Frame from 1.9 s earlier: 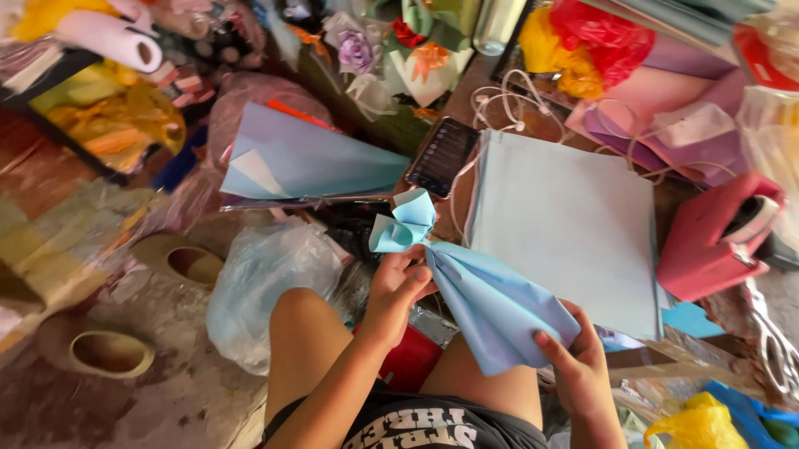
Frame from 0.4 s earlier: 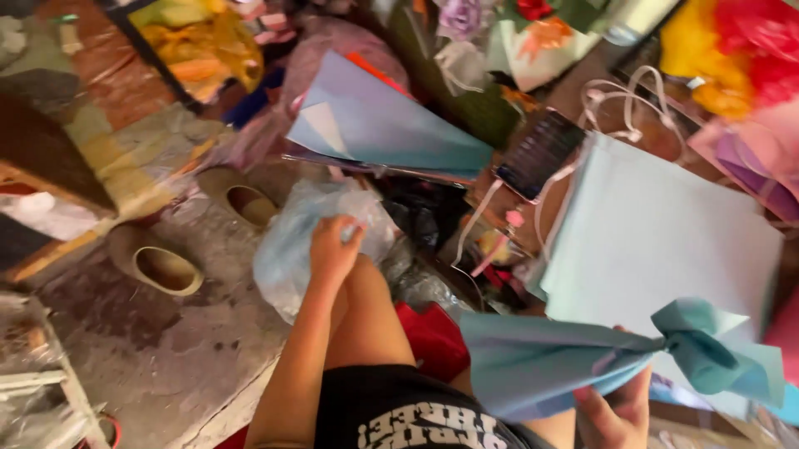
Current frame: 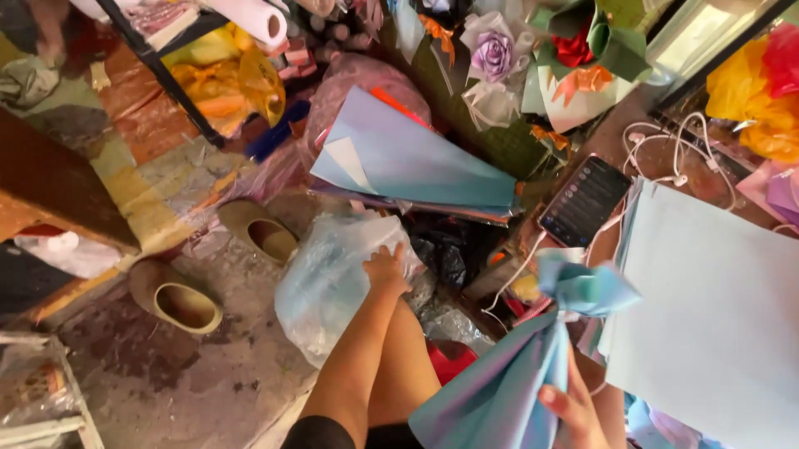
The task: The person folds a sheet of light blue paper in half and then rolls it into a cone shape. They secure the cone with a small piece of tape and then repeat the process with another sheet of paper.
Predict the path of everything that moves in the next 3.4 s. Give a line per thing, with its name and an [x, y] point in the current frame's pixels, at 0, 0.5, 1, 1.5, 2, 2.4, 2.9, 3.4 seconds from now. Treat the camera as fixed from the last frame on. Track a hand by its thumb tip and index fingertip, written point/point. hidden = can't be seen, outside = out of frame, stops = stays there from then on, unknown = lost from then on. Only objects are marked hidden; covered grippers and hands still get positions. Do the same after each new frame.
light blue paper cone with ruffled end: [524, 362] [447, 317] [399, 273] [305, 239] [333, 246] hidden hidden hidden
clear plastic bag: [335, 277] [333, 277] [335, 249] [315, 260] [356, 244] [365, 250] [356, 263] [356, 263]
light blue paper sheet: [712, 312] [712, 312] [712, 312] [712, 312] [712, 312] [712, 312] [712, 312] [692, 305]
left hand: [410, 286]/[398, 250] [352, 317]/[350, 292] [320, 223]/[319, 224] [232, 187]/[243, 167] [259, 202]/[246, 197] [285, 216]/[278, 212] [488, 323]/[462, 300] [636, 388]/[637, 380]
right hand: [548, 431]/[542, 360] [466, 326]/[467, 278] [415, 272]/[440, 243] [321, 252]/[312, 231] [322, 238]/[329, 224] [435, 402]/[430, 396] [660, 421]/[681, 408] [705, 419]/[720, 407]

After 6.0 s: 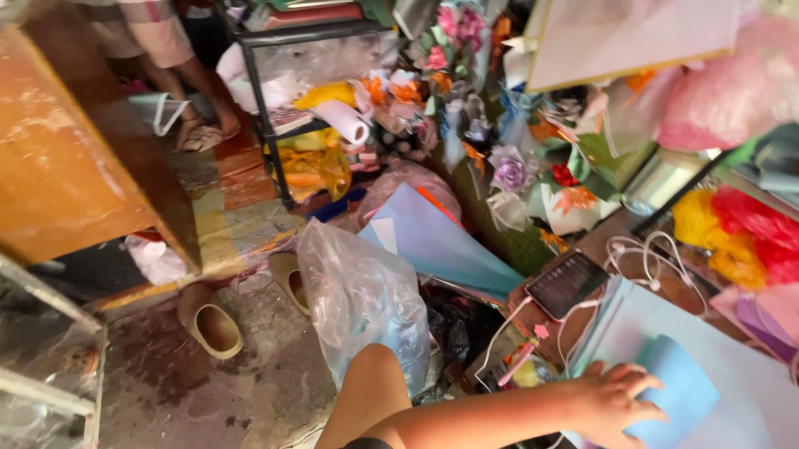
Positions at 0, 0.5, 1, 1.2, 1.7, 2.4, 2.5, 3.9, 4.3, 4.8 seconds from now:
light blue paper sheet: [674, 393] outside [642, 436] [657, 411] [673, 418] outside outside [633, 446] stops
left hand: [644, 447]/[665, 417] outside/[650, 417] [644, 406]/[661, 379] [649, 406]/[651, 370] [667, 441]/[685, 411] [648, 429]/[660, 381] [643, 426]/[653, 375] [631, 421]/[640, 376] [634, 418]/[642, 373] [637, 417]/[661, 380]

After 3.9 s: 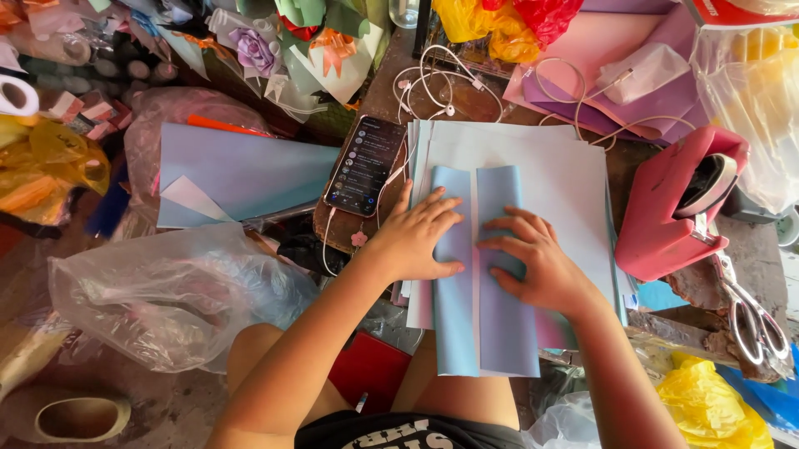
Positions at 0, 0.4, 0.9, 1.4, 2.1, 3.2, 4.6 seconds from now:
left hand: [461, 273]/[457, 222] [462, 271]/[457, 219] [465, 266]/[474, 214] [470, 272]/[466, 202] [473, 271]/[470, 196] [478, 226]/[473, 181] [482, 228]/[472, 179]
right hand: [494, 275]/[481, 243] [487, 279]/[480, 220] [495, 236]/[489, 209] [477, 250]/[482, 188] [474, 254]/[481, 183] [475, 257]/[486, 182] [671, 252]/[680, 264]

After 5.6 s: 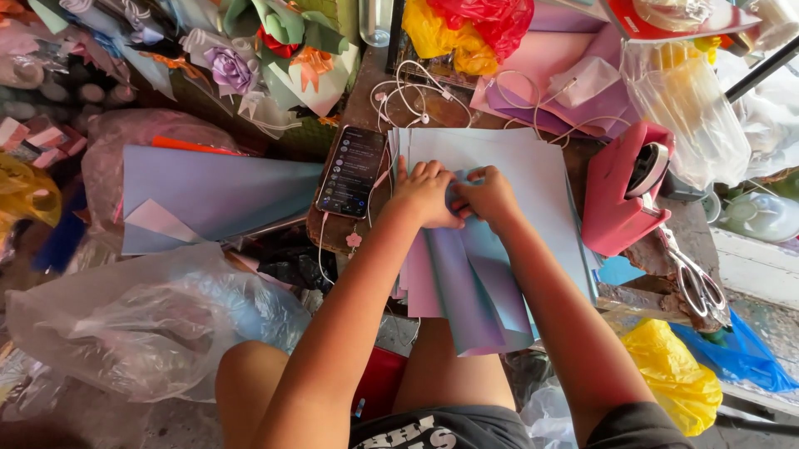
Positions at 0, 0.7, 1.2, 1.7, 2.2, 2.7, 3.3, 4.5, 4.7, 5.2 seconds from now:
light blue paper sheet: [474, 264] [477, 260] [512, 235] [512, 261] [520, 265] [508, 268] [508, 251] [497, 247] stops
left hand: [469, 225]/[454, 178] [464, 225]/[453, 178] [483, 181]/[481, 115] [400, 256]/[420, 213] [379, 272]/[382, 232] [385, 254]/[394, 232] [401, 207]/[406, 205] [413, 178]/[420, 202] [406, 182]/[410, 209] [402, 188]/[376, 176]
right hand: [454, 186]/[470, 182] [485, 235]/[502, 222] [552, 299]/[588, 263] [601, 297]/[636, 274] [624, 292]/[654, 279] [620, 297]/[651, 288] [614, 302]/[639, 296] [506, 256]/[502, 225] [506, 263]/[502, 242] [503, 257]/[503, 244]

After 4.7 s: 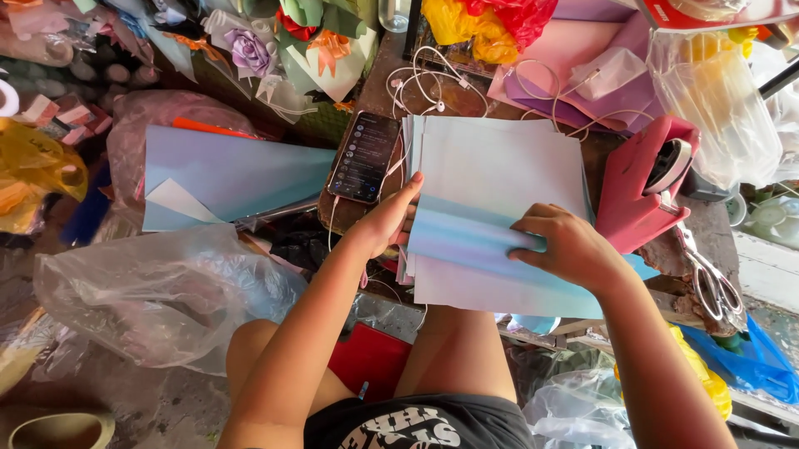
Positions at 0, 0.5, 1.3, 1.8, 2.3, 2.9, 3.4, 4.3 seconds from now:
light blue paper sheet: [506, 247] [507, 243] [506, 239] [511, 239] [511, 238] [510, 244] [518, 247] [523, 250]
left hand: [420, 169]/[422, 196] [416, 173]/[390, 161] [458, 218]/[457, 185] [466, 234]/[473, 237] [475, 243]/[474, 230] stops
right hand: [518, 255]/[514, 233] [515, 249]/[516, 236] [516, 249]/[517, 237] [517, 252]/[518, 240] [508, 251]/[520, 217] [526, 247]/[541, 218] [571, 265]/[564, 243] [549, 264]/[544, 239]

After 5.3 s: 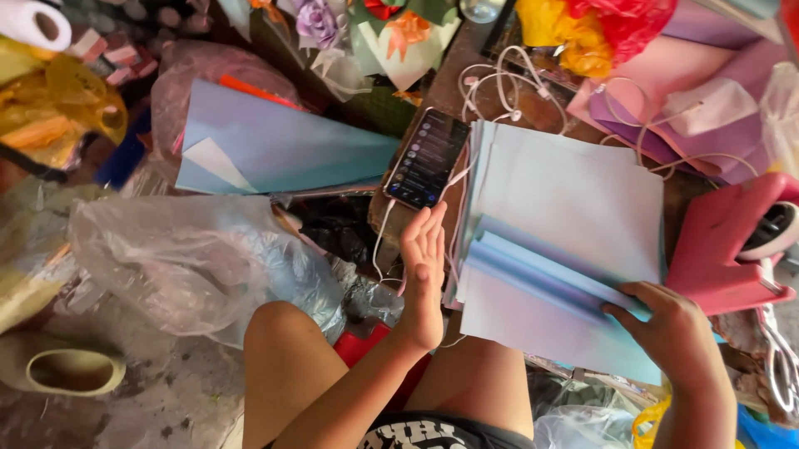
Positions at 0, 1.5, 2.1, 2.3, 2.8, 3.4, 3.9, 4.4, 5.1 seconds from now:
light blue paper sheet: [574, 284] [571, 286] [563, 281] [566, 282] [565, 278] [591, 290] [603, 295] [599, 289] [602, 282]
left hand: [421, 270]/[431, 212] [507, 258]/[511, 259] [514, 269]/[518, 251] [522, 269]/[532, 250] [537, 330]/[534, 253] [521, 312]/[520, 257] [494, 280]/[498, 261] stops
right hand: [607, 309]/[619, 292] [611, 310]/[605, 288] [559, 306]/[594, 260] [557, 308]/[595, 261] [556, 308]/[591, 262] [521, 271]/[528, 263] [513, 288]/[529, 270] [514, 285]/[531, 269] [512, 279]/[523, 267]

